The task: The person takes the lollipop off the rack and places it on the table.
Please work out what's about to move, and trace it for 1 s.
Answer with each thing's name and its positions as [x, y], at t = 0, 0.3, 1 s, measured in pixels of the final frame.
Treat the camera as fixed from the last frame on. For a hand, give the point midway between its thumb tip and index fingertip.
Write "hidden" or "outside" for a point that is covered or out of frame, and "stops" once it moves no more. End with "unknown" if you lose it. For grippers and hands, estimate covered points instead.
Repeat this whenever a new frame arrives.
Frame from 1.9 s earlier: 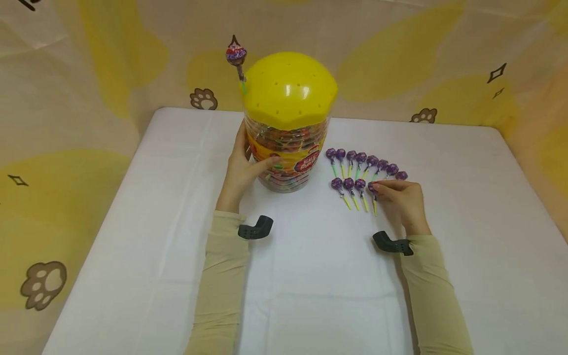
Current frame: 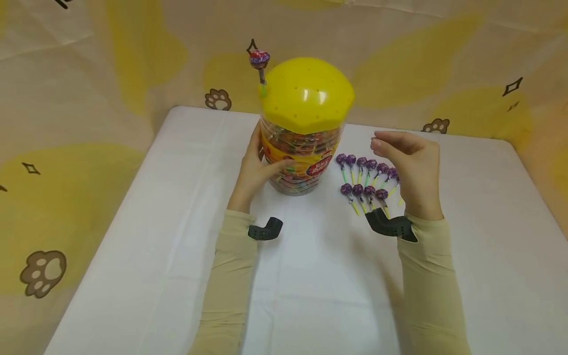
right hand: [373, 137] [359, 121] unknown

